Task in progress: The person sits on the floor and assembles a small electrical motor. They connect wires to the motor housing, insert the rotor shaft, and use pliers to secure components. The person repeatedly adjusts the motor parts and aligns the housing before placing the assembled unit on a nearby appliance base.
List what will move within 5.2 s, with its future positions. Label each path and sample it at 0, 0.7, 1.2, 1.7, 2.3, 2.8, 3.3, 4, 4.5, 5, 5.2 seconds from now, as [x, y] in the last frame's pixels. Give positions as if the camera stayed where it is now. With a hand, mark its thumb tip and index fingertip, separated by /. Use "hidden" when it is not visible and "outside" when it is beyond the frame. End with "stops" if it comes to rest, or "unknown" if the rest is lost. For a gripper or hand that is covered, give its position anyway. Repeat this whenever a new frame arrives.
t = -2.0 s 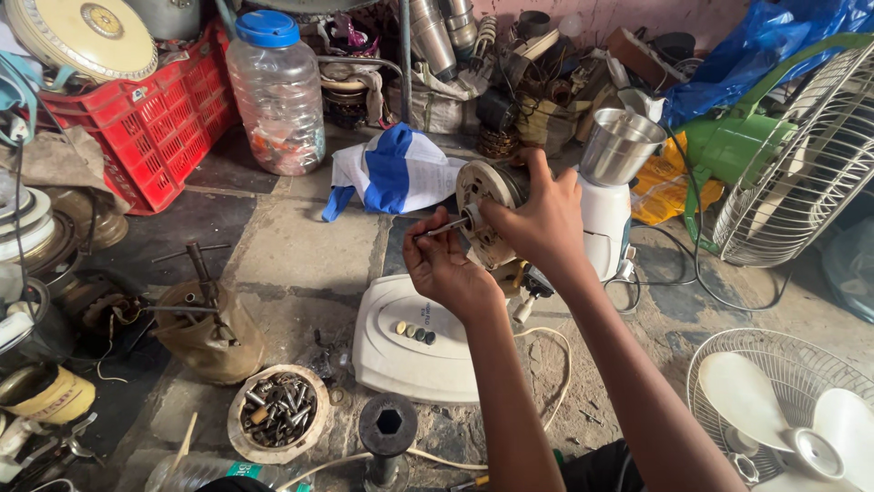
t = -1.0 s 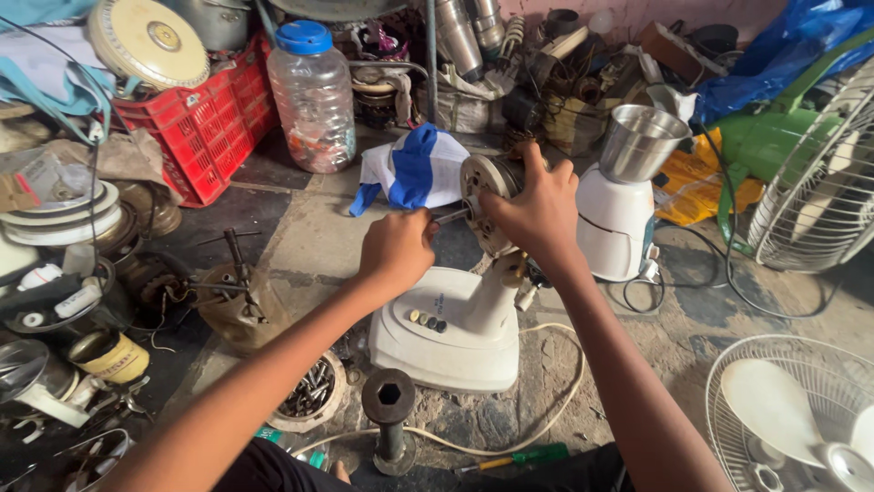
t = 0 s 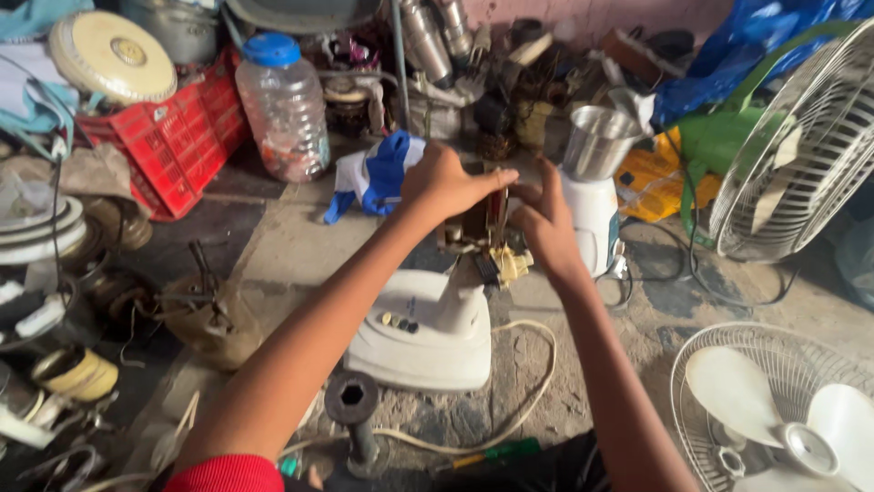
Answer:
white table fan body: [444, 301] [455, 323] [443, 291] [391, 252] [443, 302] [441, 282] [441, 279] [444, 290] [439, 306] [425, 305] [425, 303]
metal motor housing with stator: [481, 216] [491, 224] [470, 183] [390, 153] [473, 206] [468, 190] [476, 191] [479, 195] [472, 218] [466, 200] [467, 195]
red-handled pliers: hidden hidden hidden outside [609, 383] [525, 224] [580, 283] [523, 392] hidden hidden hidden
left hand: [515, 177]/[444, 160] [501, 239]/[458, 142] [473, 206]/[445, 129] [511, 229]/[487, 183] [480, 212]/[453, 150] [481, 210]/[439, 155] [487, 201]/[443, 155] [498, 190]/[450, 144] [510, 197]/[467, 176] [447, 156]/[442, 145] [387, 202]/[415, 194]
right hand: [521, 215]/[540, 158] [579, 408]/[572, 391] [567, 437]/[557, 427] outside [560, 406]/[568, 382] [524, 237]/[530, 219] [571, 268]/[575, 258] [534, 388]/[537, 378] [519, 267]/[564, 191] [462, 234]/[474, 148] [464, 232]/[472, 147]

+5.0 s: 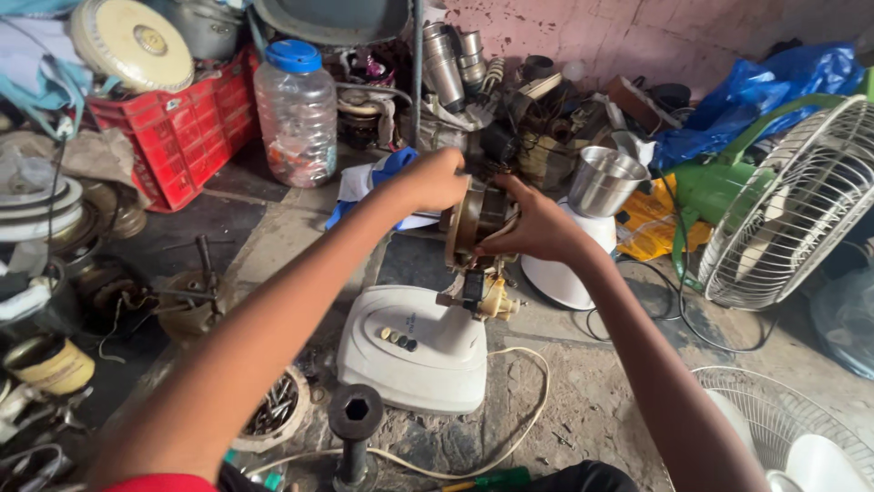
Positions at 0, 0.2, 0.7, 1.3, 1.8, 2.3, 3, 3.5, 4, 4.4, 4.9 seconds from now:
white table fan body: [434, 321] [433, 319] [430, 317] [424, 306] [424, 312] [434, 324] [442, 325] [447, 321] [448, 304] [445, 305] [458, 302]
red-handled pliers: hidden hidden hidden hidden hidden hidden [570, 473] [548, 278] [557, 297] [523, 344] [449, 311]
left hand: [470, 179]/[464, 168] [404, 217]/[430, 213] [393, 222]/[408, 214] [396, 215]/[405, 215] [437, 202]/[418, 205] [484, 260]/[451, 172] [490, 240]/[456, 179] [479, 248]/[453, 182] [482, 241]/[457, 173] [487, 243]/[457, 178] [485, 242]/[451, 177]
right hand: [480, 255]/[496, 175] [482, 253]/[495, 174] [489, 253]/[499, 176] [490, 250]/[502, 174] [472, 271]/[499, 201] [545, 332]/[534, 319] outside/[573, 483] [563, 288]/[551, 260] [543, 308]/[544, 295] [507, 326]/[513, 316] [450, 295]/[438, 300]

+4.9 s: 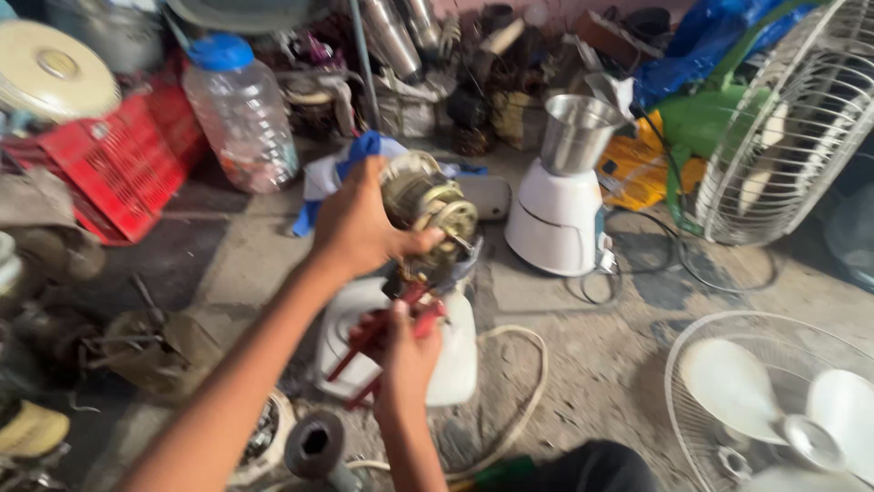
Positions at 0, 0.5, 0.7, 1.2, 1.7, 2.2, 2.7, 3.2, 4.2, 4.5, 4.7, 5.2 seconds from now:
white table fan body: [410, 307] [401, 329] [390, 338] [382, 335] [373, 318] [370, 316] [369, 307] [361, 314] [362, 316] [366, 315] [365, 312] [362, 308]
metal motor housing with stator: [434, 212] [438, 218] [430, 228] [430, 219] [430, 209] [434, 208] [435, 208] [427, 218] stops
left hand: [431, 235]/[382, 164] [456, 234]/[381, 162] [456, 227]/[372, 152] [324, 218]/[348, 209] [329, 211]/[346, 199] [368, 250]/[365, 175] [397, 274]/[388, 151] [393, 278]/[384, 152] [341, 222]/[360, 228] [332, 227]/[349, 216] [340, 212]/[349, 198] [345, 223]/[348, 193]
right hand: [402, 299]/[393, 304] [461, 469]/[487, 432] [471, 329]/[506, 242] [443, 272]/[413, 163] [438, 258]/[418, 151] [441, 256]/[439, 149] [437, 262]/[444, 156] [455, 220]/[430, 159] [403, 176]/[387, 173] stops

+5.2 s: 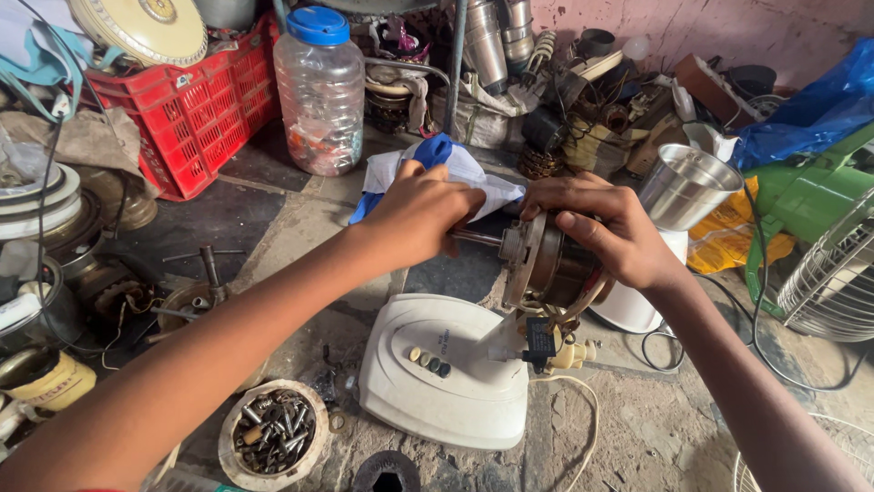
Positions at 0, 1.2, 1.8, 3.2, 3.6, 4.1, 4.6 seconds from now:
white table fan body: [467, 344] [478, 353] [474, 362] [490, 364] [481, 364] [473, 364] [469, 367]
metal motor housing with stator: [567, 267] [565, 269] [549, 265] [629, 350] [631, 306] [592, 288] [583, 271]
left hand: [455, 246]/[465, 216] [426, 239]/[441, 239] [562, 227]/[554, 199] [525, 204]/[539, 183] [529, 207]/[538, 181] [536, 202]/[537, 177] [539, 204]/[539, 182]
right hand: [564, 221]/[535, 212] [557, 220]/[531, 210] [537, 302]/[577, 216] [601, 374]/[658, 320] [605, 329]/[657, 266] [569, 310]/[608, 268] [573, 315]/[608, 232]

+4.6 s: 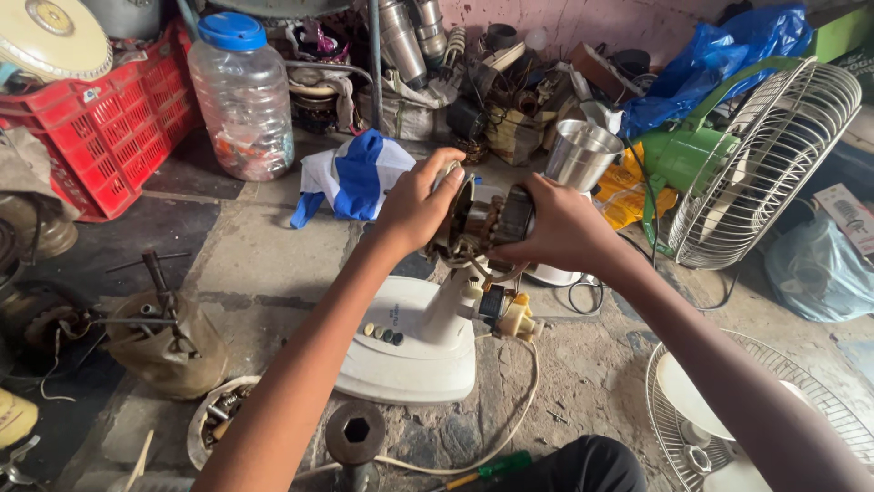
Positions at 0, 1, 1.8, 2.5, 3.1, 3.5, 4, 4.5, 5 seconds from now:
white table fan body: [426, 314] [415, 311] [425, 312] [427, 309] [429, 308] [433, 311] [446, 305] [438, 290] [425, 308]
metal motor housing with stator: [505, 223] [470, 210] [479, 223] [468, 203] [471, 200] [456, 213] [456, 217] [456, 196] [461, 219]
left hand: [462, 172]/[461, 155] [448, 170]/[459, 151] [455, 172]/[453, 176] [487, 229]/[443, 150] [478, 231]/[442, 140] [455, 227]/[432, 172] [454, 236]/[458, 179] [457, 226]/[456, 156] [463, 247]/[462, 175]
right hand: [501, 257]/[520, 190] [463, 235]/[467, 174] [510, 219]/[502, 175] [504, 181]/[477, 160] [530, 176]/[498, 159] [626, 353]/[614, 357] [569, 390]/[564, 386] [556, 369]/[563, 367] [521, 234]/[519, 222]

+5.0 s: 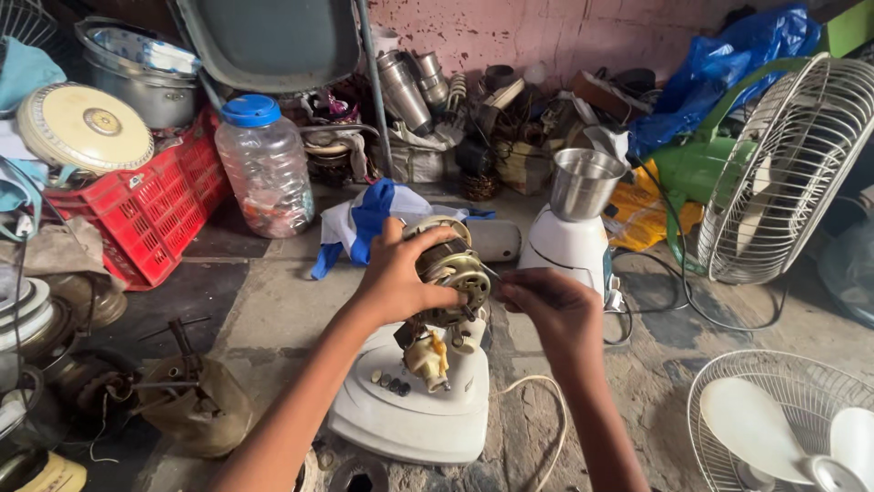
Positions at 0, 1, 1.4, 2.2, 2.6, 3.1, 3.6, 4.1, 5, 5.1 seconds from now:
white table fan body: [423, 372] [420, 373] [422, 372] [412, 370] [418, 381] [423, 376] [425, 381] [424, 372] [462, 400] [468, 391]
metal motor housing with stator: [453, 277] [447, 271] [448, 278] [445, 278] [467, 261] [463, 266] [454, 283] [443, 282] [413, 305] [410, 295]
long thin screw: [492, 273] hidden hidden hidden [468, 224] [467, 224] [473, 256] hidden hidden hidden
left hand: [457, 306]/[451, 235] [451, 310]/[447, 226] [442, 317]/[447, 236] [448, 309]/[445, 232] [496, 284]/[444, 219] [469, 285]/[443, 223] [476, 285]/[455, 241] [467, 254]/[439, 234] [411, 292]/[429, 269] [407, 283]/[430, 257]
right hand: [513, 289]/[509, 278] [477, 267]/[471, 222] [471, 271]/[489, 247] [473, 256]/[483, 229] [480, 228]/[486, 225] [500, 236]/[483, 223] [504, 272]/[484, 253] [503, 272]/[489, 244] [423, 354]/[460, 324] [428, 367]/[467, 327]

